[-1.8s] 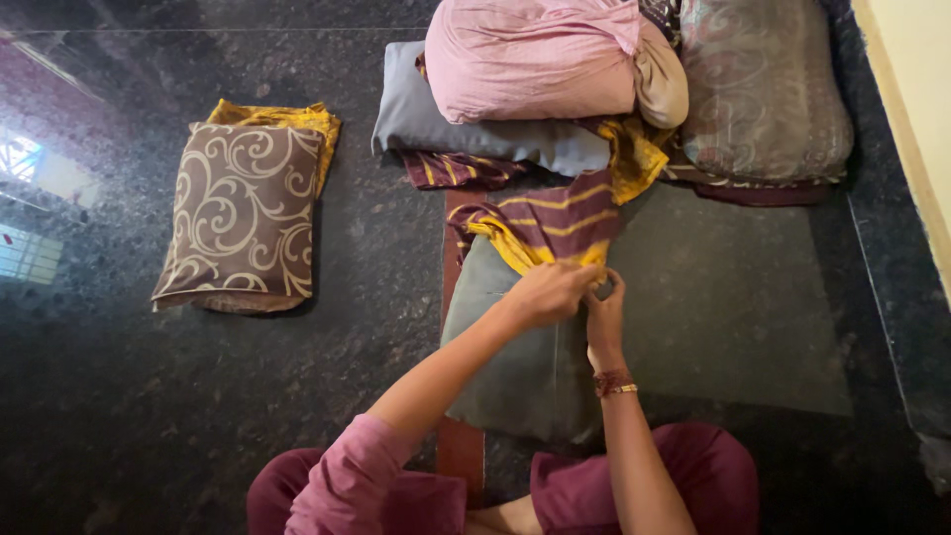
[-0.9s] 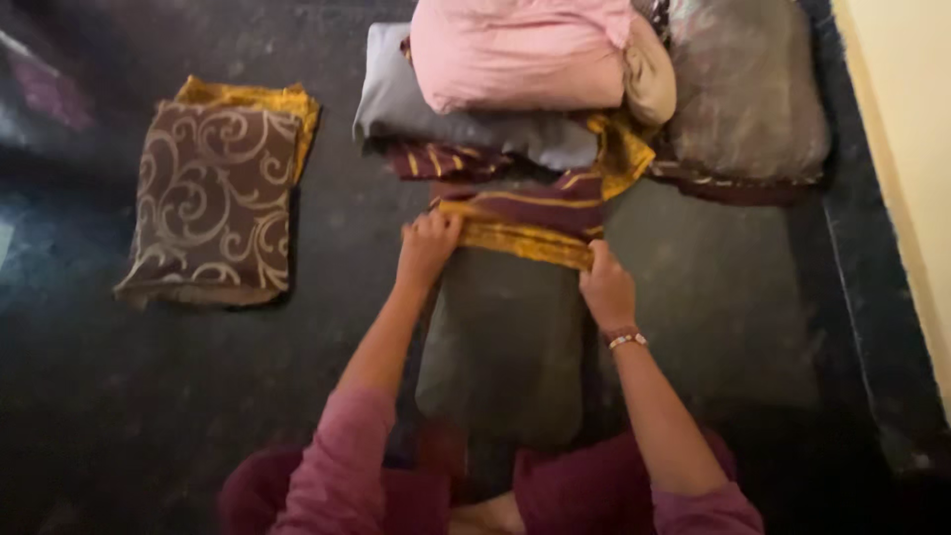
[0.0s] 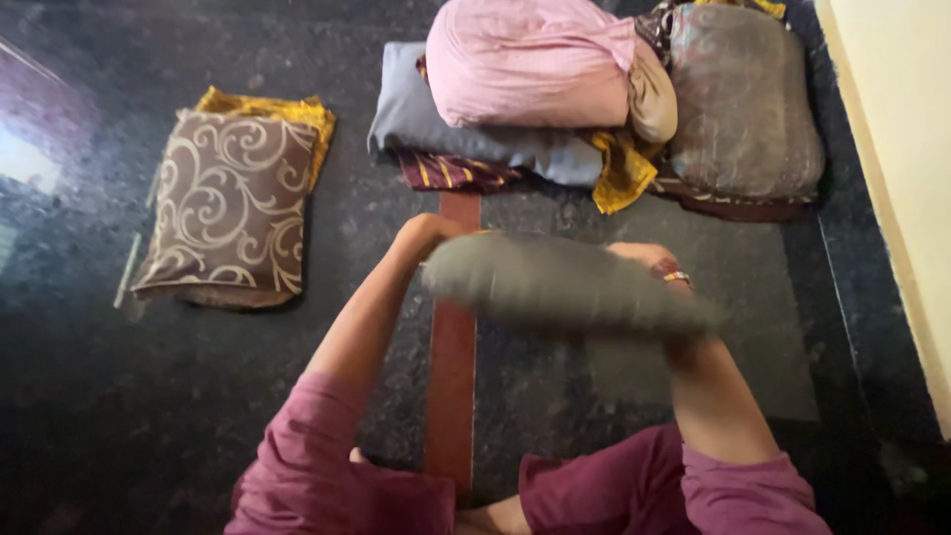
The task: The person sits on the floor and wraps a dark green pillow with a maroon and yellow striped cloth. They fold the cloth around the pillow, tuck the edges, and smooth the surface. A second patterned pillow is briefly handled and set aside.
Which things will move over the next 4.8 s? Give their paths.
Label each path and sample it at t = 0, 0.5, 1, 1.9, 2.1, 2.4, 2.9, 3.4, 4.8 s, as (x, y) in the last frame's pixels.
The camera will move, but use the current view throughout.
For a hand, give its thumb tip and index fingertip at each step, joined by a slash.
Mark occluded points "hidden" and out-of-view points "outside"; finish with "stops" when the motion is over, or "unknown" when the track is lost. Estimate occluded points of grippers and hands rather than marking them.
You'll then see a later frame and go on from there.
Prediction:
dark green pillow: (562, 287) (497, 297) (491, 328) (504, 355) (504, 355) (507, 358) (501, 326) (537, 282) (644, 295)
maroon and yellow striped pillowcase: (518, 225) (508, 213) (514, 218) (513, 239) (514, 242) (512, 244) (505, 226) (503, 203) (524, 172)
left hand: (465, 234)/(462, 238) (440, 240)/(435, 246) (454, 216)/(458, 212) (441, 268)/(431, 235) (444, 263)/(445, 238) (433, 263)/(437, 255) (432, 259)/(429, 255) (462, 240)/(460, 229) (577, 229)/(572, 212)
right hand: (619, 259)/(608, 254) (569, 251)/(566, 253) (570, 256)/(556, 264) (546, 312)/(559, 279) (468, 394)/(475, 347) (458, 451)/(430, 398) (471, 400)/(456, 354) (576, 330)/(571, 292) (728, 346)/(719, 333)

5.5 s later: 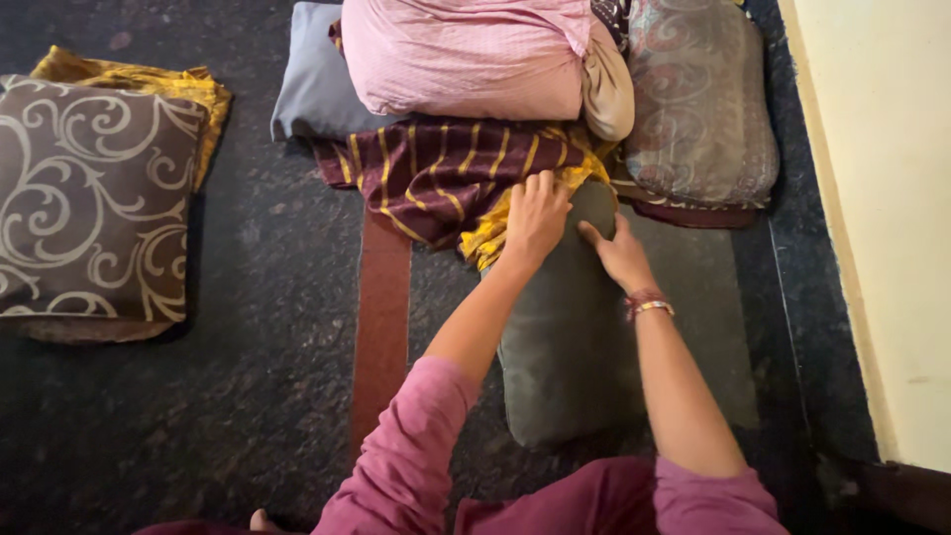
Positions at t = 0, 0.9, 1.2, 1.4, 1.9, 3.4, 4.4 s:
dark green pillow: (572, 327) (529, 365) (529, 371) (530, 374) (521, 397) (554, 217) (547, 213)
maroon and yellow striped pillowcase: (461, 181) (410, 214) (413, 210) (416, 215) (439, 246) (398, 281) (422, 274)
left hand: (569, 206)/(562, 187) (519, 201)/(513, 201) (540, 212)/(545, 206) (523, 244)/(529, 230) (399, 342)/(392, 326) (339, 149)/(343, 141) (380, 121)/(363, 112)
right hand: (585, 224)/(616, 211) (547, 232)/(557, 220) (541, 215)/(544, 199) (567, 243)/(558, 229) (592, 310)/(574, 292) (657, 244)/(669, 241) (582, 255)/(582, 233)

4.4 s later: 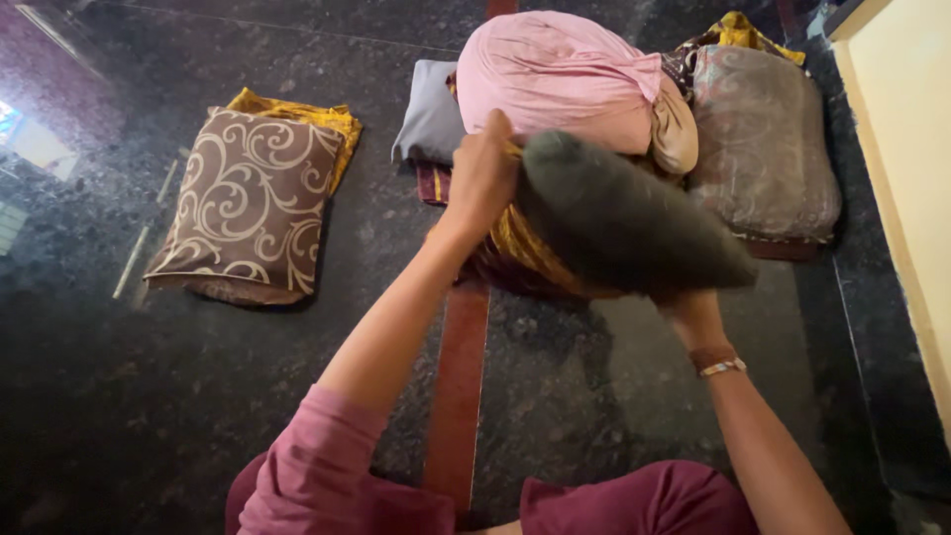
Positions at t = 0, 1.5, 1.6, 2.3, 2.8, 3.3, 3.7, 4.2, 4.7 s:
maroon and yellow striped pillowcase: (523, 260) (614, 157) (602, 157) (560, 242) (509, 276) (509, 269) (512, 275) (511, 266) (534, 306)
left hand: (515, 138)/(503, 132) (429, 34)/outside (422, 37)/outside (454, 84)/(429, 8) (515, 230)/(502, 189) (506, 192)/(493, 164) (479, 192)/(473, 173) (479, 194)/(439, 203) (502, 213)/(481, 201)
right hand: (654, 259)/(654, 243) (789, 126)/(802, 94) (763, 109)/(773, 79) (725, 77)/(729, 47) (522, 245)/(532, 211) (509, 250)/(521, 219) (516, 241)/(525, 218) (537, 235)/(571, 222) (559, 279)/(563, 273)

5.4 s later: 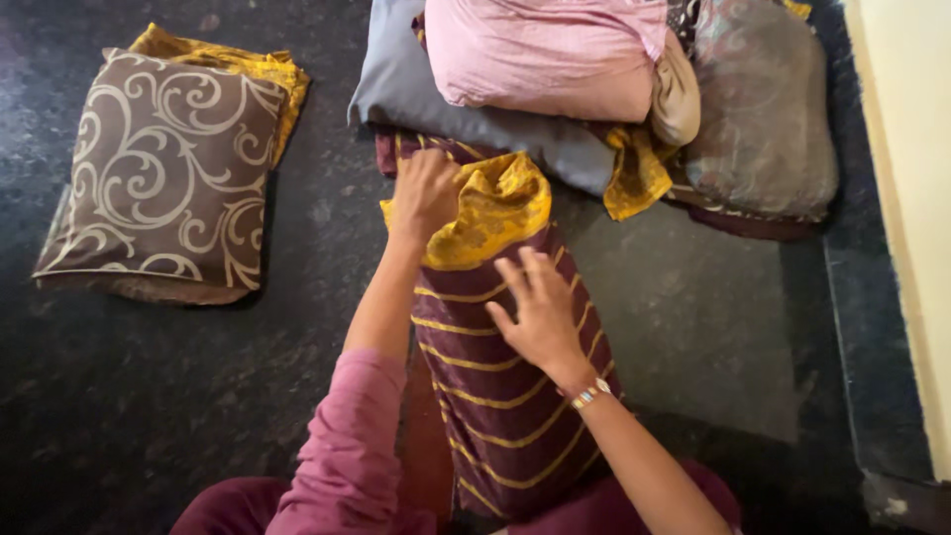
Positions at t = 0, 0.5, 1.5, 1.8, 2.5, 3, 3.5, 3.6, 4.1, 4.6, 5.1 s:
maroon and yellow striped pillowcase: (505, 334) (516, 339) (516, 326) (525, 301) (508, 273) (515, 250) (522, 235) (522, 246) (521, 247) (544, 227) (544, 237)
left hand: (461, 191)/(453, 179) (467, 198)/(466, 175) (437, 226)/(423, 217) (415, 244)/(398, 261) (410, 243)/(402, 235) (410, 213)/(405, 234) (410, 187)/(448, 197) (414, 192)/(435, 209) (431, 202)/(411, 217) (442, 207)/(466, 191) (447, 218)/(427, 208)
right hand: (497, 302)/(512, 257) (513, 215)/(512, 204) (579, 309)/(604, 286) (581, 250)/(593, 237) (610, 287)/(635, 263) (622, 245)/(654, 228) (635, 223)/(659, 234) (636, 224)/(658, 235) (635, 224)/(665, 225) (651, 218)/(675, 233) (645, 224)/(671, 239)

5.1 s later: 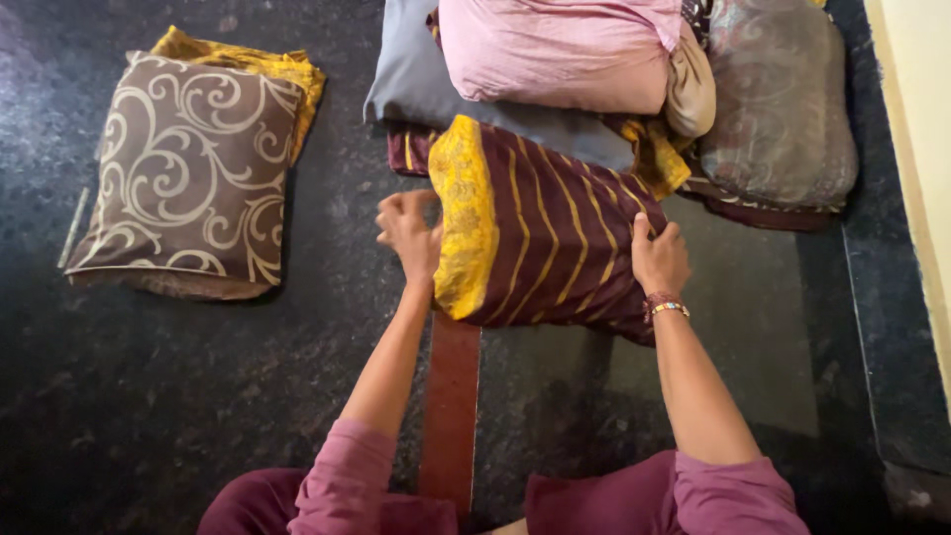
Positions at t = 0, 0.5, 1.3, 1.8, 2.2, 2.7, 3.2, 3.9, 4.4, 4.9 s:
maroon and yellow striped pillowcase: (542, 230) (556, 242) (728, 308) (775, 325) (787, 315) (806, 319) (809, 318) (836, 310) (780, 315) (759, 336)
left hand: (448, 212)/(428, 202) (450, 209)/(492, 215) (673, 264)/(632, 276) (739, 234)/(716, 214) (719, 262)/(694, 231) (736, 257)/(730, 219) (743, 254)/(735, 207) (772, 247)/(790, 212) (767, 239)/(740, 202) (696, 265)/(668, 258)
right hand: (640, 216)/(666, 231) (663, 228)/(685, 244) (837, 357)/(855, 388) (819, 429)/(876, 450) (741, 407)/(808, 376) (749, 393)/(822, 376) (753, 392)/(821, 379) (885, 292)/(927, 276) outside (847, 259)/(828, 262)

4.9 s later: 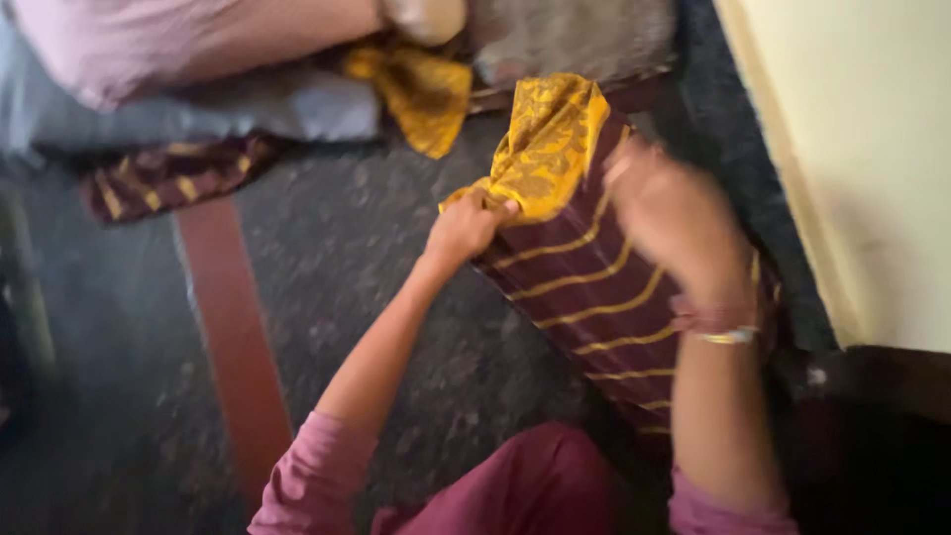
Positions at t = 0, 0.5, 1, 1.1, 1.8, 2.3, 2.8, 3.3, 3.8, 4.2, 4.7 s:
maroon and yellow striped pillowcase: (609, 260) (584, 295) (566, 287) (592, 291) (590, 321) (595, 308) (599, 289) (595, 298) (585, 300) (580, 289) (599, 311)
left hand: (513, 205)/(490, 203) (474, 283)/(454, 291) (501, 235)/(487, 191) (522, 231)/(509, 188) (604, 194)/(598, 142) (582, 205)/(571, 151) (578, 263)/(573, 219) (519, 248)/(488, 225) (525, 258)/(502, 219) (537, 264)/(524, 222) (555, 277)/(560, 236)
right hand: (628, 162)/(622, 166) (537, 190)/(540, 179) (548, 186)/(538, 172) (613, 189)/(609, 161) (646, 292)/(669, 258) (633, 287)/(665, 254) (645, 295)/(676, 257) (624, 200)/(659, 158) (578, 149)/(582, 135) (635, 195)/(637, 171) (678, 302)/(697, 276)

